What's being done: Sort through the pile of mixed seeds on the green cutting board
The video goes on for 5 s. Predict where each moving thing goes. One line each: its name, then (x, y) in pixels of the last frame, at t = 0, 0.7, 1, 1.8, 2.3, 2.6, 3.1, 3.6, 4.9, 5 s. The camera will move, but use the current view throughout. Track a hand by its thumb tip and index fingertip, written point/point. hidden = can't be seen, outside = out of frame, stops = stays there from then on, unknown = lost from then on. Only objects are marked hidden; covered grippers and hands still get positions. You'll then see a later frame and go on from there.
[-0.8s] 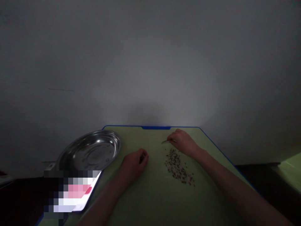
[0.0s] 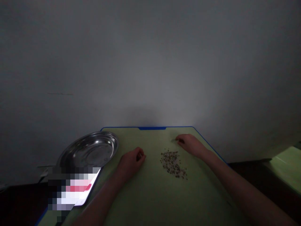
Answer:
clear plastic protractor: (176, 141) (179, 141) (171, 144) (152, 151) (155, 161) (187, 172) (176, 168) (179, 162) (200, 156) (193, 157)
pile of mixed seeds: (172, 164) (172, 164) (172, 164) (171, 164) (170, 172) (171, 167) (169, 163) (167, 159) stops
left hand: (143, 156)/(143, 158) (142, 154)/(142, 158) (142, 155)/(141, 159) (137, 147)/(136, 154) (136, 148)/(135, 153) (136, 147)/(136, 153) (138, 148)/(137, 154) stops

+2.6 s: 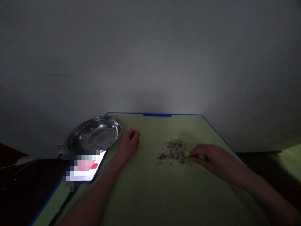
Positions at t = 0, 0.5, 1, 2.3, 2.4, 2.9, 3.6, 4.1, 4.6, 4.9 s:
clear plastic protractor: (190, 159) (179, 154) (183, 149) (205, 144) (198, 144) (183, 137) (170, 125) (153, 142) (162, 153) (148, 144)
pile of mixed seeds: (174, 153) (173, 149) (171, 146) (171, 144) (171, 144) (170, 145) (171, 145) (171, 145) (167, 147) (165, 158)
right hand: (191, 158)/(189, 160) (183, 153)/(181, 155) (189, 151)/(187, 153) (207, 143)/(204, 144) (201, 142)/(198, 144) (185, 132)/(180, 134) (172, 125)/(171, 126) (155, 141)/(154, 144) (167, 151)/(164, 154) (155, 142)/(153, 144)

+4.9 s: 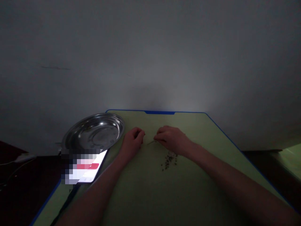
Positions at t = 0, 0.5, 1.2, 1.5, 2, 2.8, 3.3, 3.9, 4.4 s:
clear plastic protractor: (151, 143) (173, 151) (169, 158) (169, 159) (177, 160) (175, 161) (169, 165) (168, 171) (165, 166)
pile of mixed seeds: (169, 158) (174, 145) (176, 142) (177, 141) (177, 145) stops
right hand: (159, 140)/(156, 143) (181, 151)/(175, 151) (174, 158)/(170, 160) (175, 159)/(170, 161) (182, 162)/(179, 165) (180, 161)/(174, 161) (175, 165)/(169, 166) (172, 170)/(167, 171) (171, 164)/(165, 165)

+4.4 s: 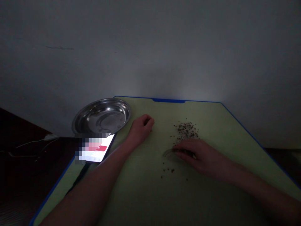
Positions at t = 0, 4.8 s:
clear plastic protractor: (172, 154) (220, 139)
right hand: (178, 153)/(171, 153) (221, 138)/(218, 141)

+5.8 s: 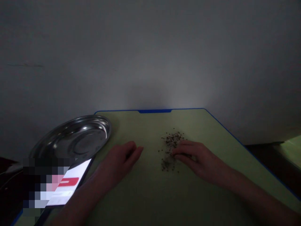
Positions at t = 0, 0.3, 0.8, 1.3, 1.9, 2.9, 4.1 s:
clear plastic protractor: (173, 157) (172, 161) (172, 163) (174, 161) (175, 164) (174, 167) (186, 135)
left hand: (141, 149)/(132, 161) (143, 150)/(130, 164) (151, 138)/(137, 154) (142, 136)/(132, 152) stops
right hand: (175, 156)/(170, 159) (175, 157)/(171, 163) (174, 161)/(170, 165) (179, 158)/(174, 162) (180, 161)/(177, 167) (178, 164)/(175, 168) (187, 133)/(186, 136)

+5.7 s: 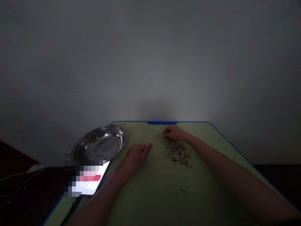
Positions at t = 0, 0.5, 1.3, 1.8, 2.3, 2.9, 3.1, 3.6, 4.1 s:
clear plastic protractor: (163, 138) (156, 148) (176, 164) (186, 169) (185, 172) (180, 171) (179, 174) (179, 174) (180, 180)
left hand: (153, 144)/(143, 155) (146, 137)/(142, 154) stops
right hand: (162, 137)/(162, 134) (155, 145)/(154, 143) (176, 161)/(176, 165) (188, 165)/(186, 170) (188, 170)/(188, 175) (184, 170)/(185, 176) (182, 172)/(181, 177) (183, 174)/(182, 178) (183, 178)/(181, 182)

